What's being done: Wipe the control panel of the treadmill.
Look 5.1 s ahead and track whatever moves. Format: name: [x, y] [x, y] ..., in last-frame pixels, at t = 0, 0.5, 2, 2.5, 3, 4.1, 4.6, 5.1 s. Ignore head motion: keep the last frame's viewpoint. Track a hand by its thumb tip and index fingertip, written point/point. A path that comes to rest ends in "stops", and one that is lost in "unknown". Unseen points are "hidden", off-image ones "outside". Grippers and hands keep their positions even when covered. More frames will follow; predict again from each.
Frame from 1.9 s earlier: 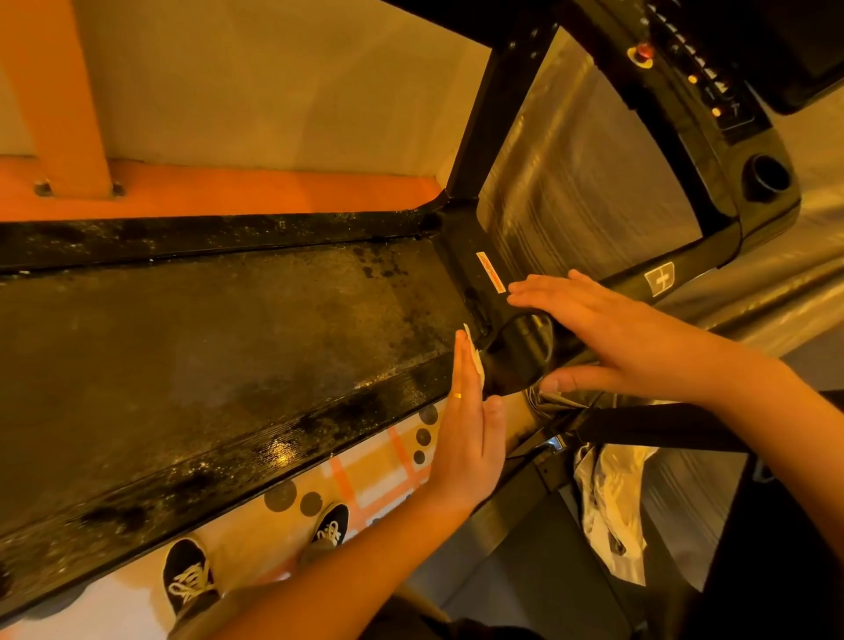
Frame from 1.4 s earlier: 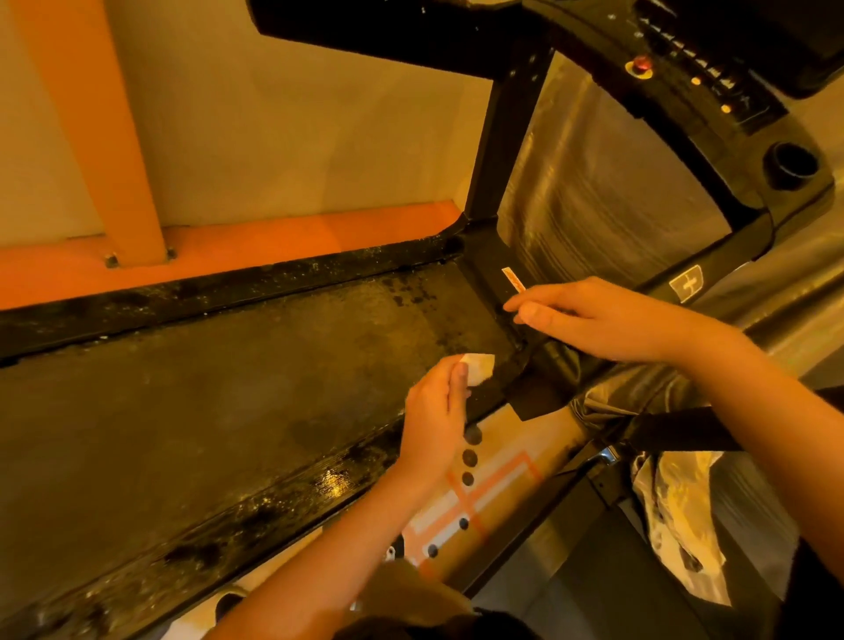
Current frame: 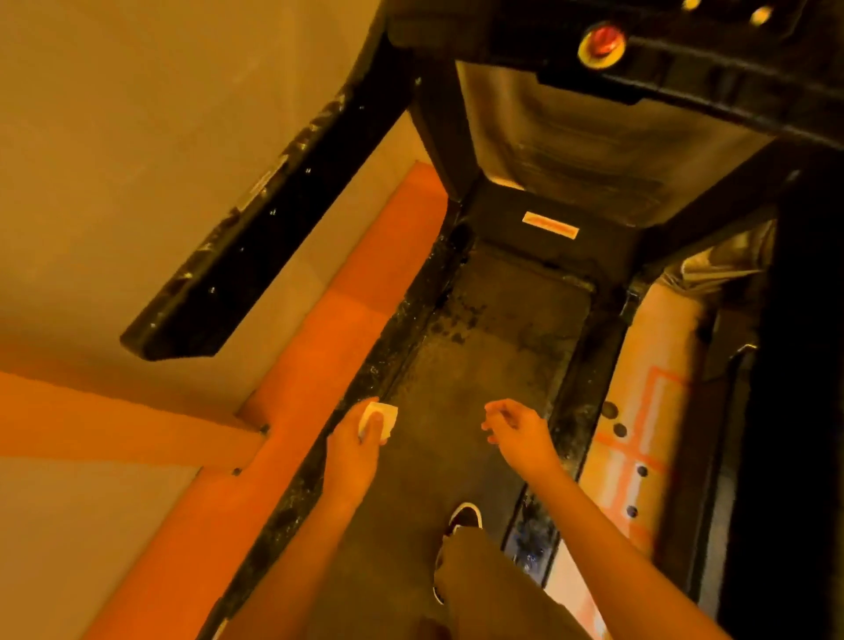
small folded white wipe: [380, 420] [435, 253] outside outside outside outside outside outside
left hand: [376, 412]/[375, 400] [433, 243]/[436, 230] outside outside outside [379, 11]/outside outside outside
right hand: [490, 412]/[482, 412] [562, 255]/[550, 252] outside stops

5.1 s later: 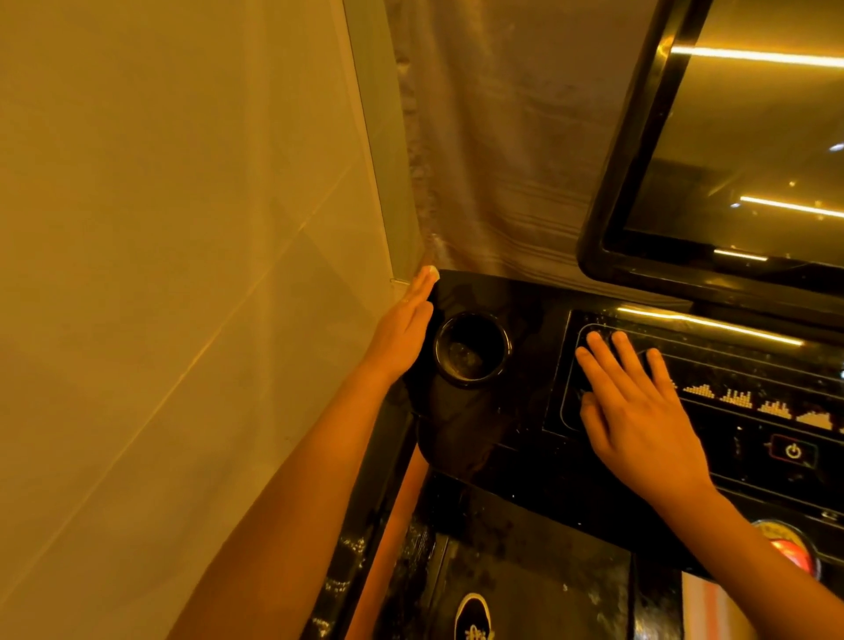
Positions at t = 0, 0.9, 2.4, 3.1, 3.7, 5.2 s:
small folded white wipe: [433, 274] [437, 281] [432, 310] [434, 299] [426, 357] [430, 326]
left hand: [427, 303]/[432, 273] [432, 308]/[438, 278] [424, 332]/[433, 306] [426, 320]/[435, 295] [414, 390]/[422, 357] [412, 341]/[437, 326]

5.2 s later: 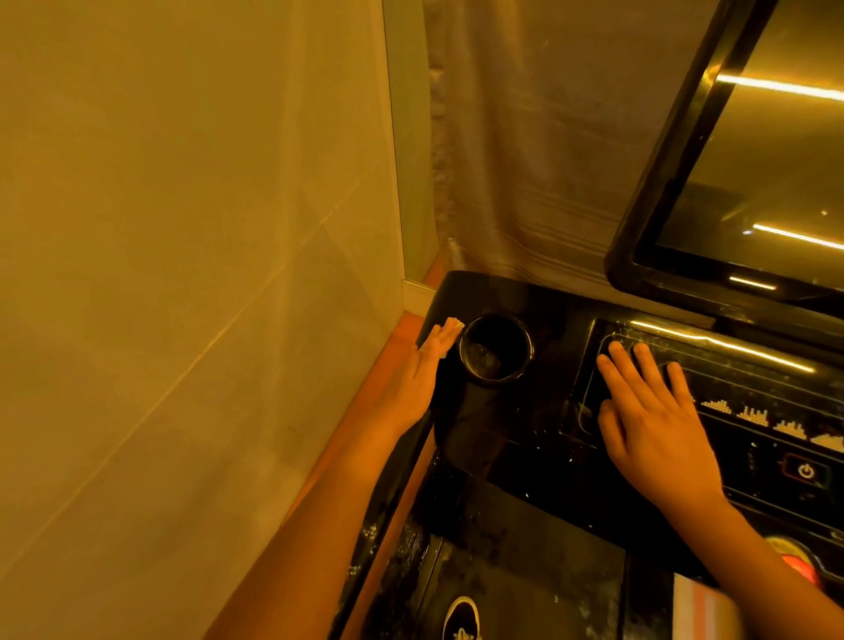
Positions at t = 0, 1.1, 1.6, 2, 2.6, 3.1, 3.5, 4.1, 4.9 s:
small folded white wipe: [455, 325] [463, 307] [496, 274] [493, 273] [450, 314] [478, 393] [499, 399] [559, 334] hidden
left hand: [438, 337]/[461, 325] [452, 311]/[468, 305] [505, 287]/[500, 271] [508, 287]/[495, 271] [456, 329]/[456, 308] [489, 426]/[470, 380] [509, 434]/[493, 390] [577, 368]/[549, 323] [569, 346]/[552, 295]
right hand: [605, 404]/[606, 357] [605, 405]/[607, 357] [604, 405]/[606, 359] [604, 406]/[605, 360] [604, 405]/[605, 359] [605, 405]/[605, 358] [629, 410]/[620, 360] [638, 423]/[624, 373] [634, 424]/[623, 371]

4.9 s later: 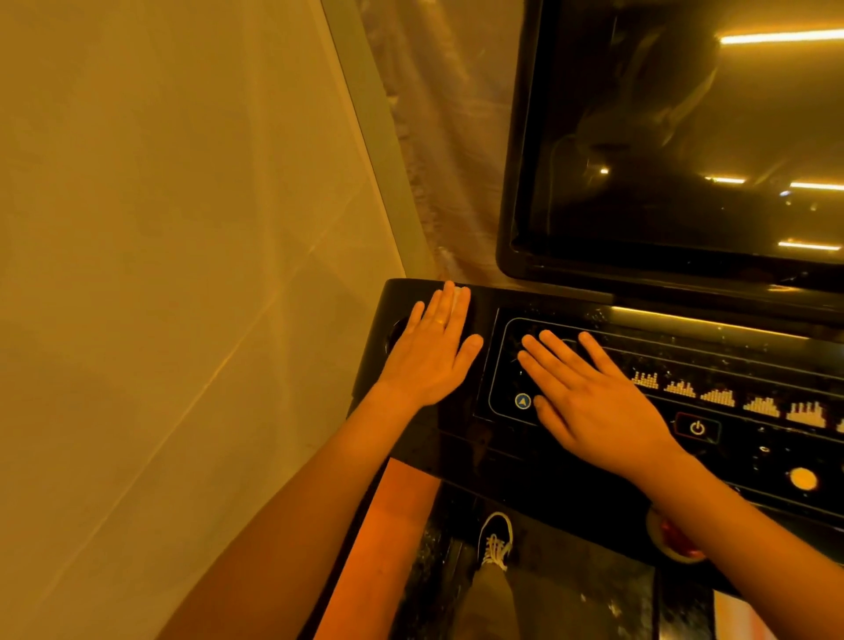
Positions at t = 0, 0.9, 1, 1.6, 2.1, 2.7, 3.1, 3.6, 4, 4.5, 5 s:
small folded white wipe: hidden [475, 313] [474, 350] [456, 394] [448, 381] [483, 296] [479, 318] [468, 353] [465, 394] [498, 291] [495, 299]
left hand: [475, 335]/[459, 290] [479, 352]/[472, 310] [477, 394]/[470, 345] [462, 443]/[454, 390] [457, 433]/[452, 381] [494, 343]/[486, 299] [486, 359]/[482, 314] [479, 400]/[471, 349] [472, 446]/[465, 390] [507, 330]/[501, 290] [500, 338]/[497, 297]
right hand: [535, 400]/[527, 352] [536, 400]/[526, 353] [536, 399]/[528, 353] [536, 398]/[526, 351] [535, 396]/[526, 351] [550, 389]/[574, 335] stops

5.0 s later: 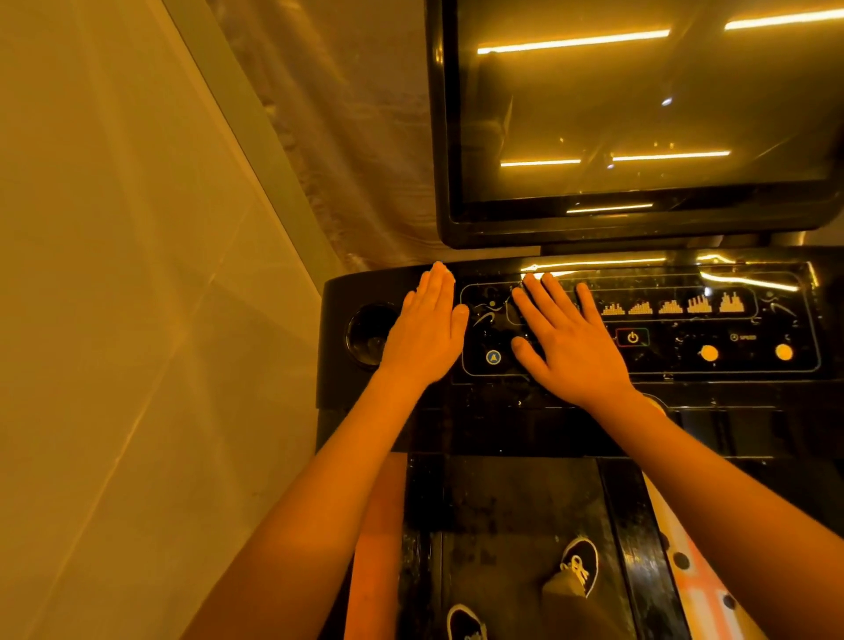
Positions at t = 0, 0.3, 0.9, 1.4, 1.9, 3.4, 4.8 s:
small folded white wipe: [446, 271] [447, 357] [456, 345] [460, 305] [463, 349] [470, 361] [466, 347]
left hand: [460, 305]/[446, 270] [464, 405]/[444, 355] [475, 390]/[456, 342] [475, 346]/[458, 303] [481, 397]/[461, 348] [486, 405]/[472, 357] [406, 360]/[398, 323]
right hand: [516, 337]/[521, 289] [517, 336]/[522, 288] [516, 337]/[521, 287] [517, 336]/[522, 288] [516, 337]/[521, 289] [518, 337]/[521, 289] [446, 396]/[468, 339]

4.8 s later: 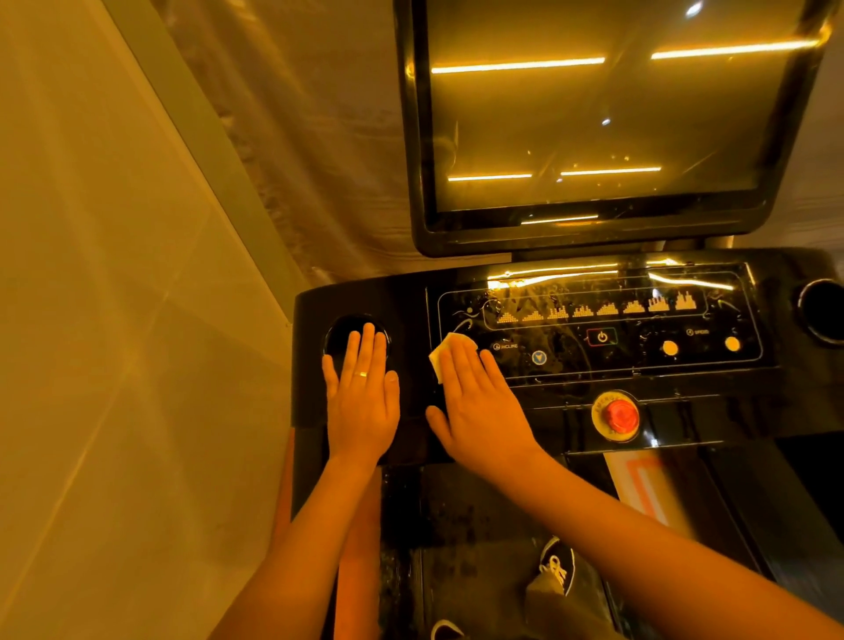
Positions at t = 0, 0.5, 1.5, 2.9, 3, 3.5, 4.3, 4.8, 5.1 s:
small folded white wipe: [447, 354] [442, 321] [448, 359] [456, 282] [458, 319] [464, 352] [469, 326] [478, 374] [480, 356]
left hand: [386, 370]/[376, 334] [397, 377]/[395, 344] [399, 379]/[398, 347] [416, 339]/[413, 306] [415, 338]/[412, 306] [422, 330]/[417, 292] stops
right hand: [430, 404]/[448, 346] [433, 362]/[444, 315] [440, 387]/[450, 351] [452, 309]/[460, 271] [460, 349]/[468, 307] [471, 396]/[470, 342] [475, 375]/[476, 317] [486, 421]/[482, 369] [463, 399]/[487, 348]

